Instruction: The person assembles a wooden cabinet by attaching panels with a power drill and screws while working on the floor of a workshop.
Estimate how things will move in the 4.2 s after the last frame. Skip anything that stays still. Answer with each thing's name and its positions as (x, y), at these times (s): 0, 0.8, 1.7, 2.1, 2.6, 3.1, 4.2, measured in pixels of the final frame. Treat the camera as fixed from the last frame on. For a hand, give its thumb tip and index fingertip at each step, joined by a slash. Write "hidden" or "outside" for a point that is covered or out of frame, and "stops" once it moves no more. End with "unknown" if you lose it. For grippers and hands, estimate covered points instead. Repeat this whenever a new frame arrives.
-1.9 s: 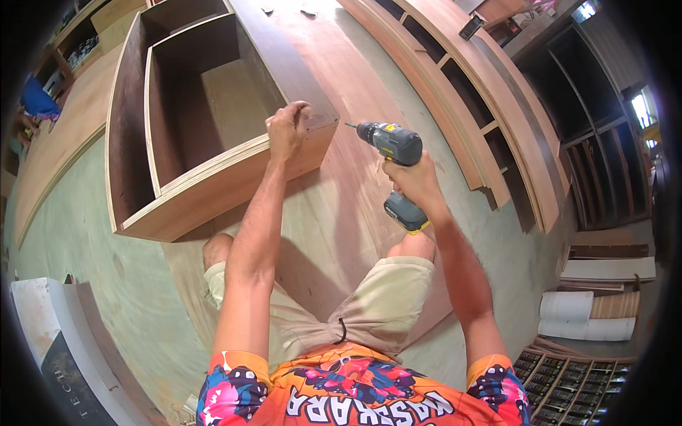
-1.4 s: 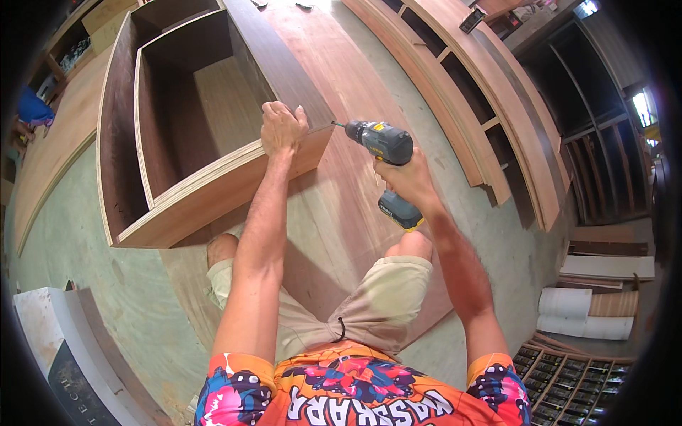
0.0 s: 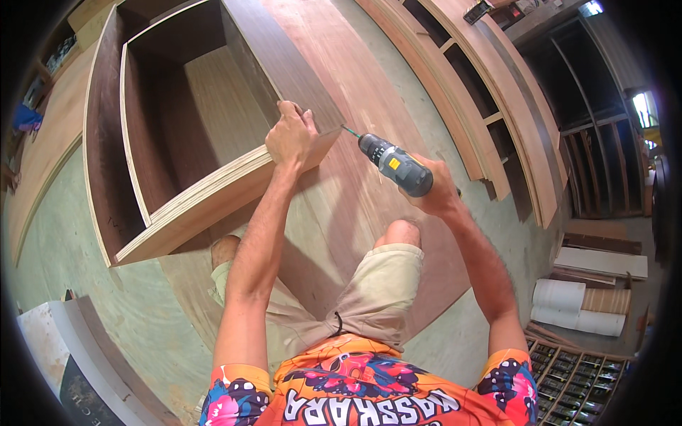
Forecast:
gray and yellow cordless drill: (403, 170) (404, 165) (397, 206) (386, 197) (384, 194) (374, 201) (349, 206)
left hand: (308, 112)/(294, 113) (339, 122)/(341, 118) (297, 240)/(291, 230) (300, 240)/(295, 234) (304, 204)/(295, 184) (254, 176)/(236, 157) (192, 146)/(158, 138)
right hand: (403, 181)/(401, 165) (395, 185)/(394, 178) (386, 219)/(385, 223) (377, 213)/(378, 217) (375, 208)/(377, 212) (362, 215)/(362, 215) (343, 226)/(343, 213)

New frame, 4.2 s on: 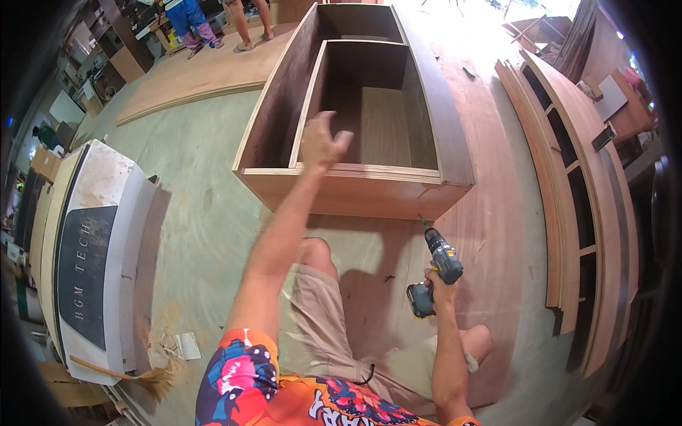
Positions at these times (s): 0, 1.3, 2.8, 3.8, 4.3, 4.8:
gray and yellow cordless drill: (443, 260) (434, 255) (429, 264) (409, 263) stops
left hand: (358, 140)/(336, 119) (417, 187)/(417, 163) (419, 196)/(411, 174) (411, 190)/(402, 167) stops
right hand: (430, 273)/(436, 264) (423, 256)/(430, 255) (415, 260)/(414, 261) (402, 255)/(397, 250) (402, 256)/(397, 252) (404, 257)/(400, 255)

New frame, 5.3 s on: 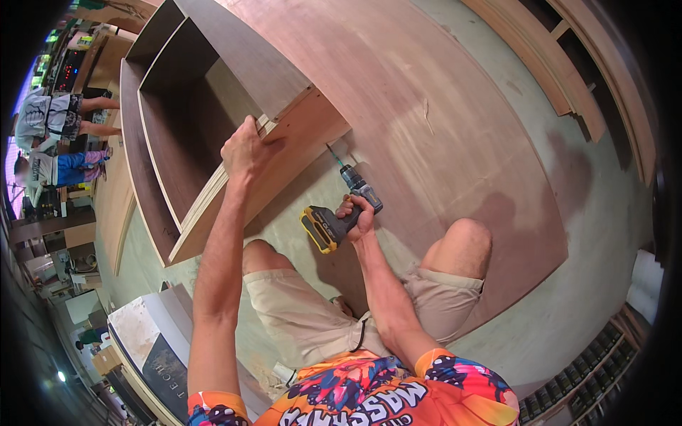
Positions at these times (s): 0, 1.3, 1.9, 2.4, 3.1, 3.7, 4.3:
gray and yellow cordless drill: (360, 193) (367, 194) (379, 187) (417, 158) (417, 167) (415, 176) (415, 176)
left hand: (283, 142)/(255, 136) (330, 154)/(323, 155) (322, 147)/(323, 153) (345, 190)/(346, 187) (252, 122)/(252, 129) (271, 129)/(267, 130) (266, 127)/(265, 131)
right hand: (354, 196)/(349, 197) (362, 199)/(356, 199) (365, 197)/(362, 196) (395, 164)/(415, 151) (364, 127)/(377, 115) (278, 72)/(288, 35) (280, 71)/(285, 35)

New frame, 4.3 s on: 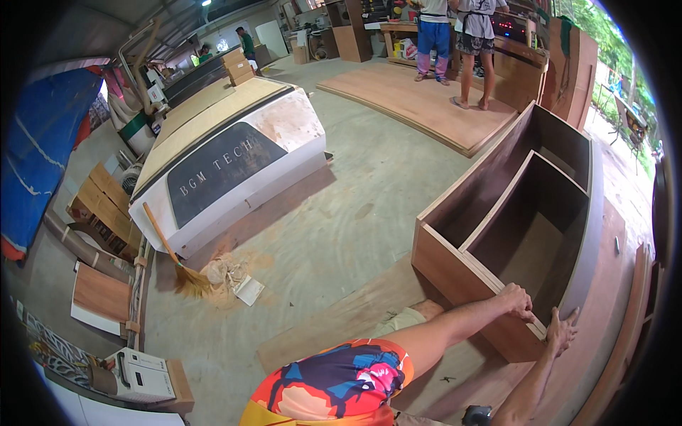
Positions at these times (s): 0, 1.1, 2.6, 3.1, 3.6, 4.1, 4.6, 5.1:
left hand: (532, 321)/(524, 314) (527, 319)/(522, 308) (531, 322)/(521, 313) (530, 320)/(521, 313) (530, 321)/(520, 312) (530, 316)/(519, 307) (498, 314)/(502, 293) (499, 315)/(503, 296)
right hand: (558, 312)/(579, 308) (545, 313)/(575, 306) (550, 317)/(577, 311) (550, 316)/(576, 308) (566, 318)/(588, 318) (531, 392)/(546, 398) (541, 266)/(537, 279) (534, 275)/(531, 291)

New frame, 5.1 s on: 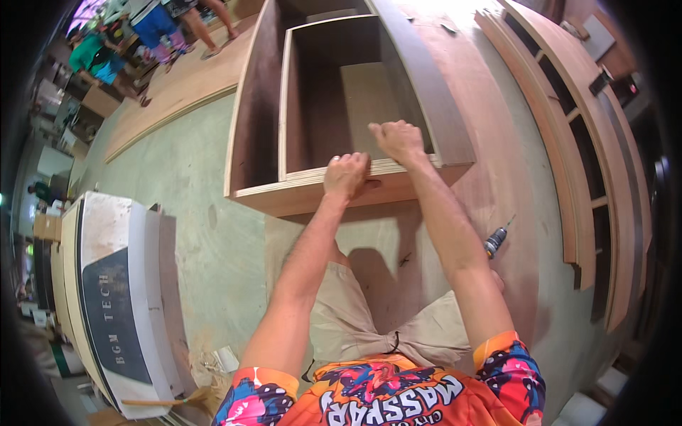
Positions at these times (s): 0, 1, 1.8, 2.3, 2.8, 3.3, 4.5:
left hand: (376, 184)/(361, 168) (374, 187)/(357, 170) (359, 186)/(330, 173) (358, 185)/(333, 170) (289, 167)/(279, 159) (283, 179)/(274, 164) (286, 193)/(280, 174)
right hand: (369, 125)/(383, 137) (370, 132)/(385, 144) (372, 134)/(392, 144) (369, 185)/(388, 162) stops

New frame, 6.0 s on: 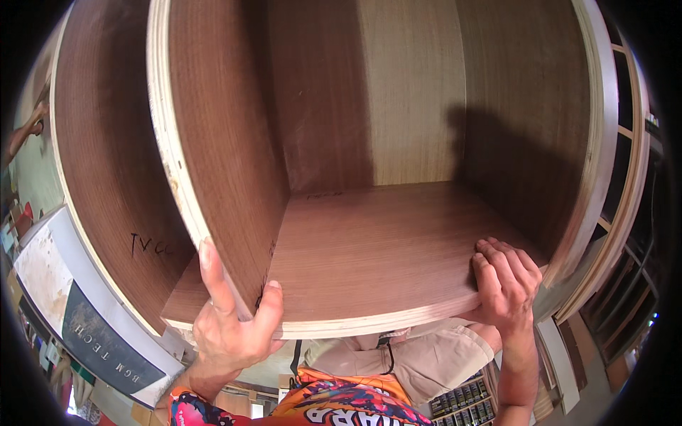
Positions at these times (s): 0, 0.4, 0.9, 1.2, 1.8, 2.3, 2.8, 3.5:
gray and yellow cordless drill: (514, 296) (514, 296) (514, 296) (514, 296) (494, 264) (520, 322) (465, 425) (606, 336)
left hand: (269, 310)/(267, 285) (297, 293)/(253, 266) (288, 262)/(274, 234) (447, 232)/(484, 205) (462, 221)/(468, 208) (332, 355)/(307, 334) outside unknown
right hand: (476, 267)/(482, 255) (423, 285)/(464, 248) (409, 277)/(452, 221) (454, 316)/(466, 320) (475, 244)/(490, 245) (504, 322)/(506, 314) (451, 422)/(450, 422) (594, 334)/(587, 341)

